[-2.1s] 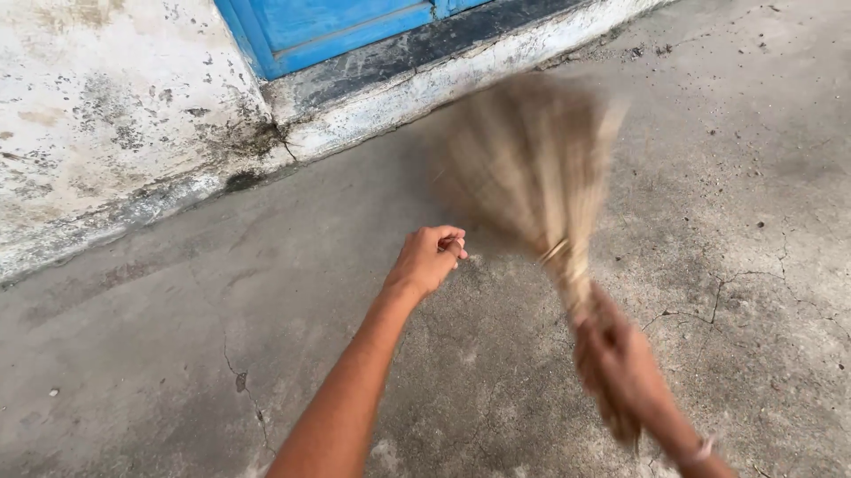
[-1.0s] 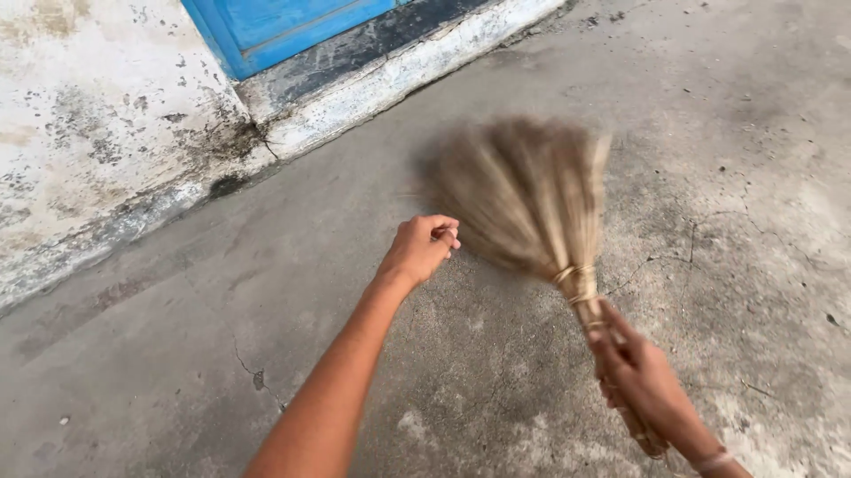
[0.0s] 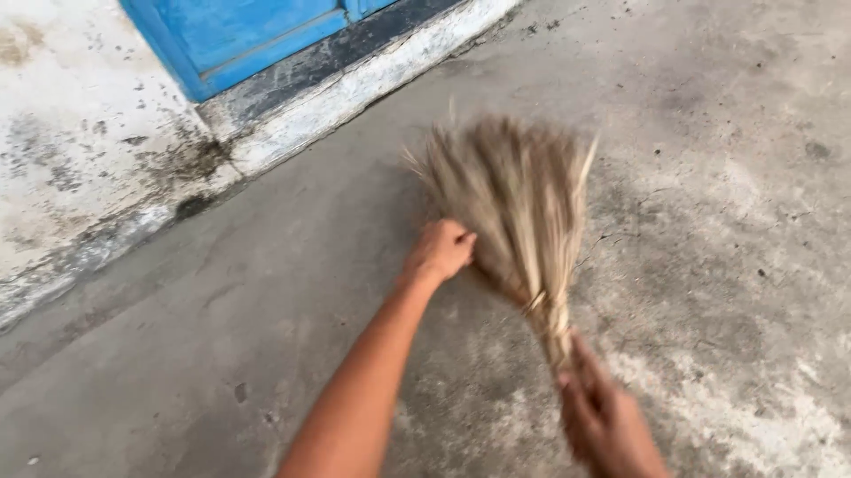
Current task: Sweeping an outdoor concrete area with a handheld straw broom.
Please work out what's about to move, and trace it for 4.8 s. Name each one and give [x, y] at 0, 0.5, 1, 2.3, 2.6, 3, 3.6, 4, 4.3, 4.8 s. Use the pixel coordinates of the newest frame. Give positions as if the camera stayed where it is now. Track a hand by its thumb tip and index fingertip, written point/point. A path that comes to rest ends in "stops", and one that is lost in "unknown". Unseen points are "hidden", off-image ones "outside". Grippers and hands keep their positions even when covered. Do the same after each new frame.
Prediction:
straw hand broom: [532, 259] [631, 236] [635, 200] [584, 303] [789, 281] [763, 228] [817, 308] [833, 369] [720, 416] outside
left hand: [473, 236]/[466, 253] [484, 265]/[483, 262] [526, 259]/[529, 253] [499, 266]/[502, 262] [503, 268]/[507, 265] [517, 259]/[520, 253] [551, 278]/[555, 273] [613, 289]/[615, 283] [631, 302]/[632, 296] [718, 331]/[719, 325]
right hand: [573, 372]/[581, 338] [657, 310]/[666, 284] [639, 287]/[651, 257] [663, 411]/[646, 374] [830, 362]/[825, 341] [757, 324]/[738, 338] [847, 403]/[844, 377] outside outside outside

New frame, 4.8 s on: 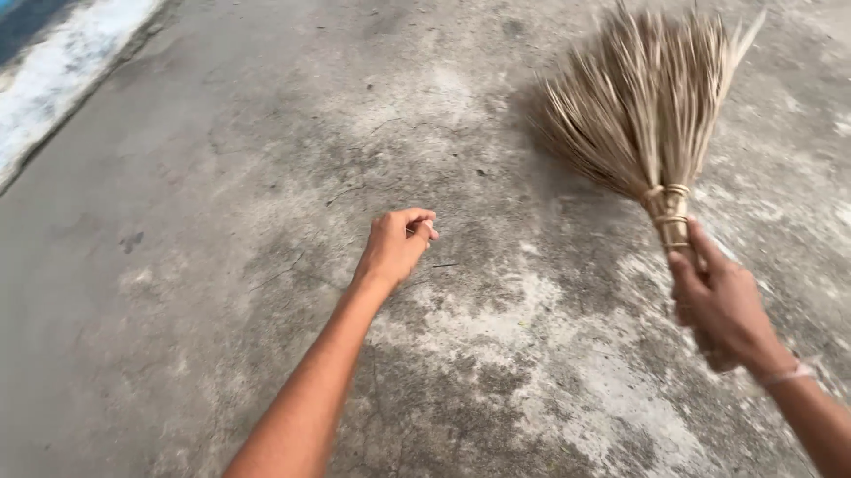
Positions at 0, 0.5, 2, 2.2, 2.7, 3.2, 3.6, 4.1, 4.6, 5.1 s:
straw hand broom: [660, 159] [585, 355] [729, 370] [657, 248] [808, 301] [787, 314] [581, 169] outside [757, 227] [580, 143]
left hand: [424, 222]/[430, 215] [443, 246]/[448, 246] [536, 238]/[546, 234] [537, 233]/[548, 227] [530, 226]/[540, 222] [548, 233]/[558, 229] [553, 219]/[561, 212] [569, 235]/[578, 228] [566, 253]/[574, 248] [525, 223]/[529, 214]
right hand: [667, 262]/[680, 226] [732, 470]/[711, 461] [585, 322]/[596, 336] [554, 262]/[562, 271] [633, 316]/[649, 322] [662, 319]/[668, 326] [551, 250]/[561, 248] [714, 368]/[724, 375] [673, 277]/[682, 280] [559, 234]/[577, 227]

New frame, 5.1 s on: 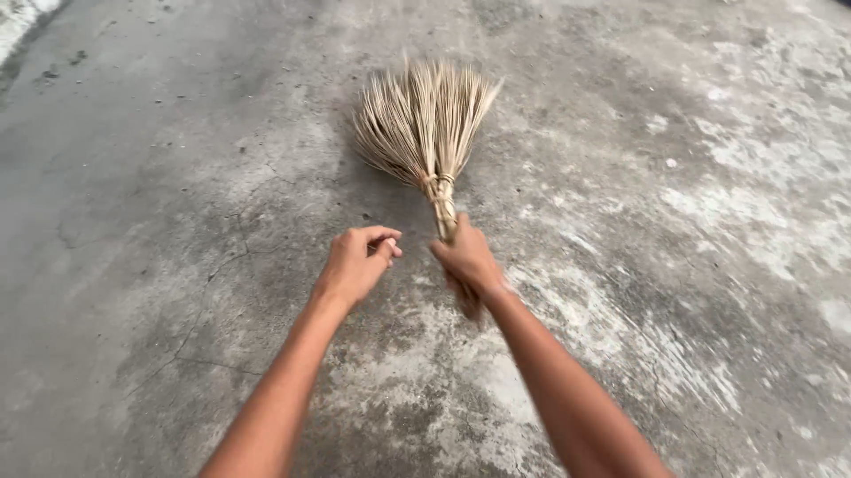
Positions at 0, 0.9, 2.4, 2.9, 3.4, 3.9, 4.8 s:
straw hand broom: [433, 162] [384, 138] [187, 169] outside outside outside outside
left hand: [392, 240]/[397, 231] [80, 220]/[98, 213] outside outside outside outside outside
right hand: [435, 243]/[451, 234] [401, 200]/[418, 204] [198, 225]/[228, 236] outside outside outside outside

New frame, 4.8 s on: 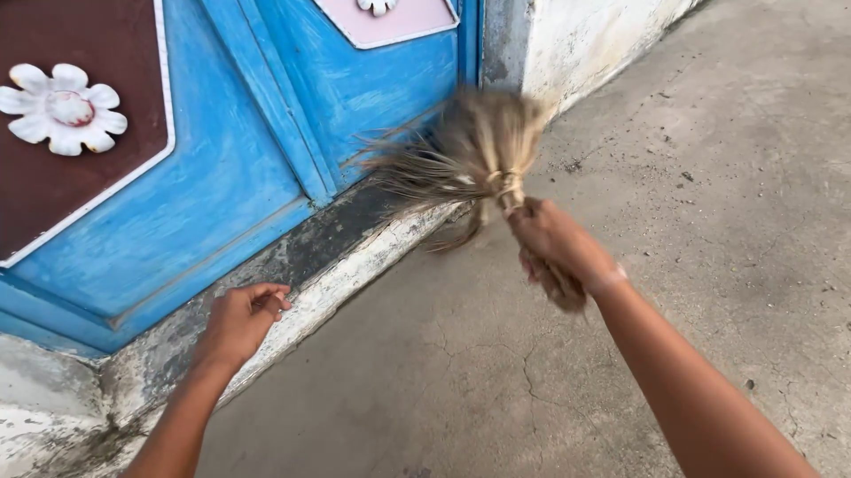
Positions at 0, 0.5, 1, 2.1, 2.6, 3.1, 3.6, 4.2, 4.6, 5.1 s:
straw hand broom: [485, 173] [476, 184] [509, 176] [549, 226] [452, 327] [546, 277] [446, 349] [597, 245] [496, 347] [657, 256]
left hand: [276, 296]/[285, 289] [277, 314]/[286, 307] [325, 303]/[333, 296] [346, 279]/[356, 273] [318, 308]/[327, 303] [277, 333]/[286, 327] [311, 317]/[320, 313] [368, 316]/[378, 310] [387, 315]/[395, 310] [375, 355]/[382, 348]
right hand: [509, 217]/[511, 237] [514, 213]/[520, 238] [518, 213]/[521, 232] [548, 289]/[548, 291] [529, 385]/[521, 377] [567, 352]/[564, 354] [532, 387]/[525, 360] [595, 314]/[596, 316] [580, 412]/[571, 384] [660, 320]/[659, 324]

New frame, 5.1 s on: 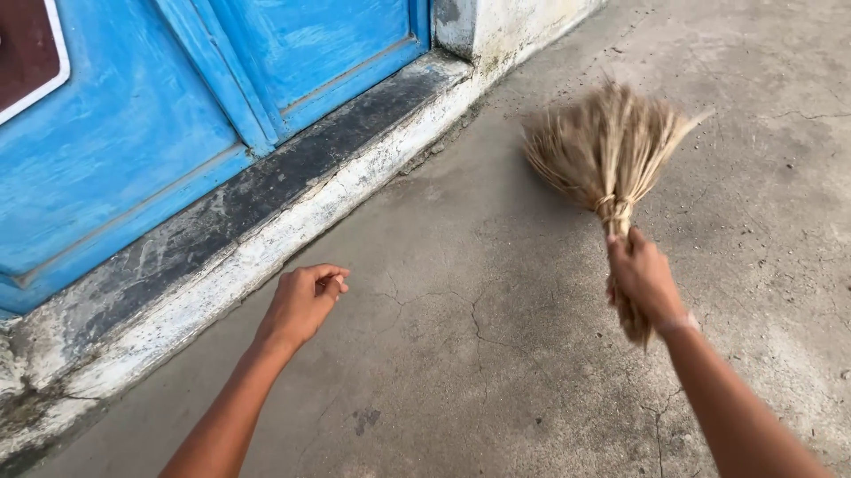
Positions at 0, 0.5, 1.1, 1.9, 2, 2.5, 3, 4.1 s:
straw hand broom: [612, 183] [514, 238] [602, 211] [506, 231] [472, 234] [535, 253] [561, 248] [532, 223]
left hand: [339, 279]/[347, 274] [374, 269]/[381, 262] [487, 291]/[466, 272] [505, 358]/[469, 313] [492, 370]/[453, 326] [549, 366]/[528, 339] [596, 406]/[562, 361] [583, 339]/[547, 296]
right hand: [610, 242]/[610, 249] [569, 296]/[573, 278] [592, 265]/[573, 270] [611, 287]/[596, 284] [628, 283]/[624, 278] [642, 221]/[654, 197] [720, 219]/[730, 198] [795, 219]/[799, 200]

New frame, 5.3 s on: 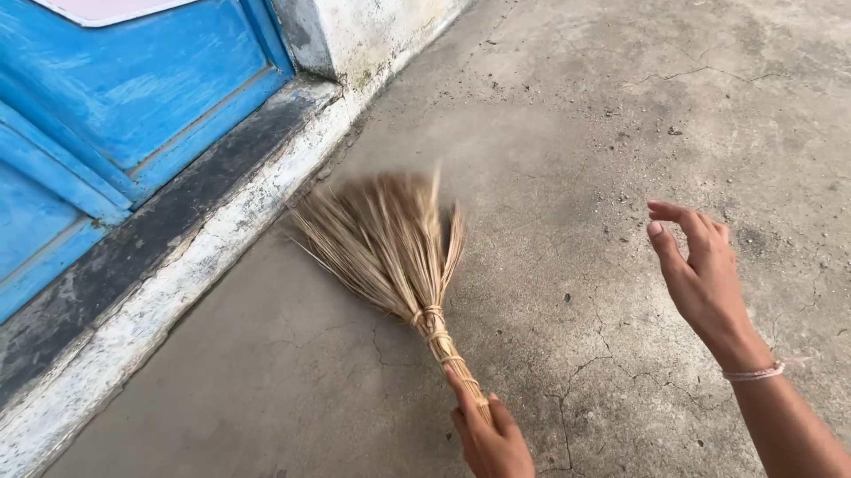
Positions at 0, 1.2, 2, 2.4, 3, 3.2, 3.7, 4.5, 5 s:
straw hand broom: [412, 285] [543, 265] [724, 334] [744, 356] [524, 256] [488, 180] [674, 246] [585, 249] outside
left hand: [492, 391]/[447, 366] [553, 398]/[530, 361] [575, 381]/[615, 342] [531, 313]/[536, 277] [455, 271]/[471, 259] [438, 247]/[453, 240] [455, 206]/[463, 189] [545, 190]/[549, 184] [616, 213]/[618, 208]
right hand: [651, 230]/[651, 210] [673, 230]/[668, 214] [624, 319]/[616, 322] [625, 344]/[622, 344] [460, 246]/[444, 242] [460, 218]/[442, 222] [570, 266]/[567, 272] [553, 293]/[557, 295] [822, 421]/[807, 423]

